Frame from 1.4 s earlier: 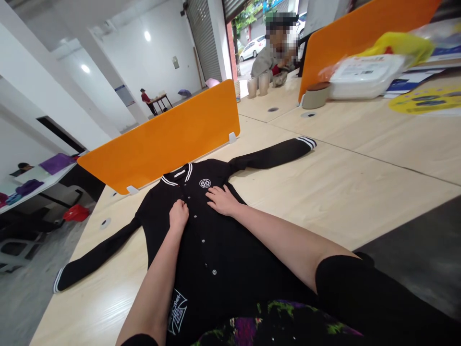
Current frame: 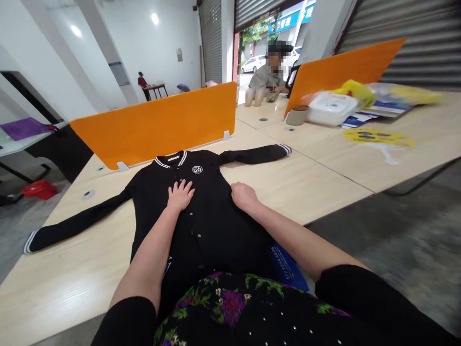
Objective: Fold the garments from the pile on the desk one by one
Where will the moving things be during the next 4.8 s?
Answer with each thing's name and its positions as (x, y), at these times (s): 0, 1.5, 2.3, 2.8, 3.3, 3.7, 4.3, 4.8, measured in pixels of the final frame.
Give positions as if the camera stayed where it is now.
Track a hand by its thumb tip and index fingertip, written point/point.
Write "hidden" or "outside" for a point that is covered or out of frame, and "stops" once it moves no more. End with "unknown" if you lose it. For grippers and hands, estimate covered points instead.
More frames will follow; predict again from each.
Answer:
left hand: (193, 191)/(191, 182) (154, 308)/(151, 301) (154, 286)/(151, 277) (160, 325)/(164, 320) (191, 277)/(192, 272) (204, 253)/(209, 245) (205, 256)/(201, 232) (192, 206)/(192, 195)
right hand: (236, 190)/(234, 191) (258, 256)/(257, 242) (249, 245)/(246, 237) (254, 275)/(248, 276) unknown

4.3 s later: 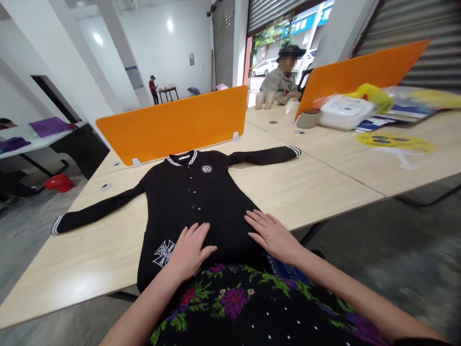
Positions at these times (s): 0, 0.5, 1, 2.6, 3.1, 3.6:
black varsity jacket with white stripes: (196, 211) (196, 211) (196, 211) (198, 211) (197, 197) (198, 214)
left hand: (213, 246)/(209, 225) (201, 201)/(201, 191) (197, 181)/(195, 174) (196, 181)/(194, 173) (197, 181)/(194, 174) (198, 182)/(194, 185)
right hand: (249, 234)/(242, 220) (250, 205)/(241, 205) (227, 203)/(222, 193) (291, 150)/(295, 151) (214, 117)/(214, 118) (206, 168)/(205, 166)

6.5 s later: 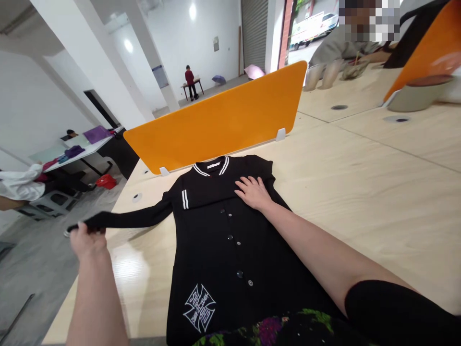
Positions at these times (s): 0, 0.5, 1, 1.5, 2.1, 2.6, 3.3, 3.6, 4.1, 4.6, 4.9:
black varsity jacket with white stripes: hidden (233, 242) (232, 237) (233, 237) (233, 237) (232, 235) (234, 232) (233, 231) (233, 237) stops
right hand: (237, 190)/(236, 182) (245, 178)/(240, 179) (234, 204)/(229, 187) (260, 180)/(258, 179) (249, 175)/(250, 169) (237, 189)/(237, 181) (223, 171)/(220, 170) (221, 169)/(220, 168) (223, 172)/(221, 165) (233, 184)/(233, 176) (251, 188)/(251, 178)

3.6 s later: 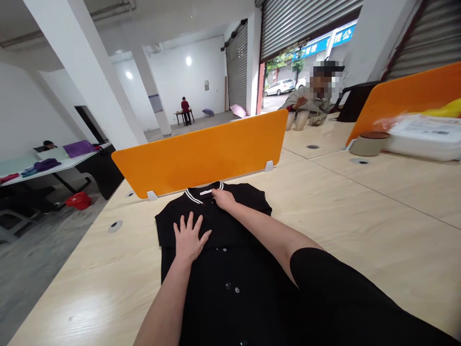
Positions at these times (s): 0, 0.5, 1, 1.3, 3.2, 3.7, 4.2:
black varsity jacket with white stripes: (227, 271) (228, 279) (228, 279) (228, 279) (236, 302) (234, 294) (231, 286)
left hand: (208, 231)/(201, 215) (210, 231)/(205, 218) (206, 231)/(201, 218) (190, 237)/(185, 224) outside unknown
right hand: (215, 196)/(213, 196) (217, 201)/(215, 193) (228, 214)/(227, 205) (247, 220)/(246, 209) outside unknown

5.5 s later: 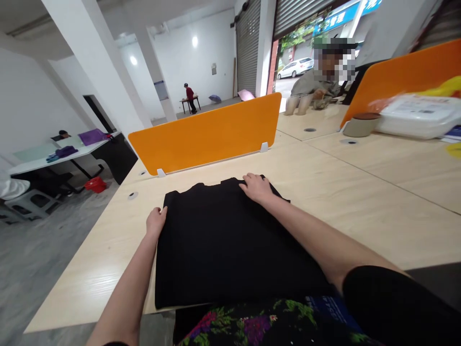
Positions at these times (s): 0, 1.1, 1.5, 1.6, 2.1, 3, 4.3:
black varsity jacket with white stripes: (223, 245) (225, 250) (224, 248) (224, 248) (222, 248) (226, 238) (218, 235)
left hand: (166, 208)/(163, 214) (165, 203)/(165, 206) (161, 201)/(162, 203) (164, 202)/(164, 205) (163, 203)/(163, 205) (155, 234)/(153, 243) (180, 278)/(188, 255)
right hand: (243, 187)/(245, 185) (261, 182)/(260, 181) (268, 183)/(265, 180) (262, 180)/(262, 175) (263, 183)/(260, 181) (246, 195)/(245, 187) (288, 208)/(285, 201)

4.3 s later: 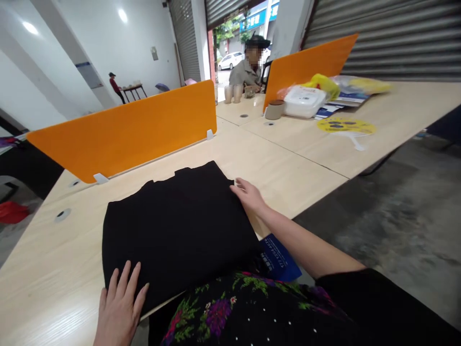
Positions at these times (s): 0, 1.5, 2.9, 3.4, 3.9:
black varsity jacket with white stripes: (176, 231) (159, 260) (156, 248) (179, 238) (126, 337)
left hand: (139, 292)/(145, 264) (93, 292)/(95, 287) (82, 287)/(74, 296) (94, 298)/(81, 311) unknown
right hand: (229, 189)/(227, 183) (167, 235)/(172, 233) (179, 215)/(178, 206) unknown

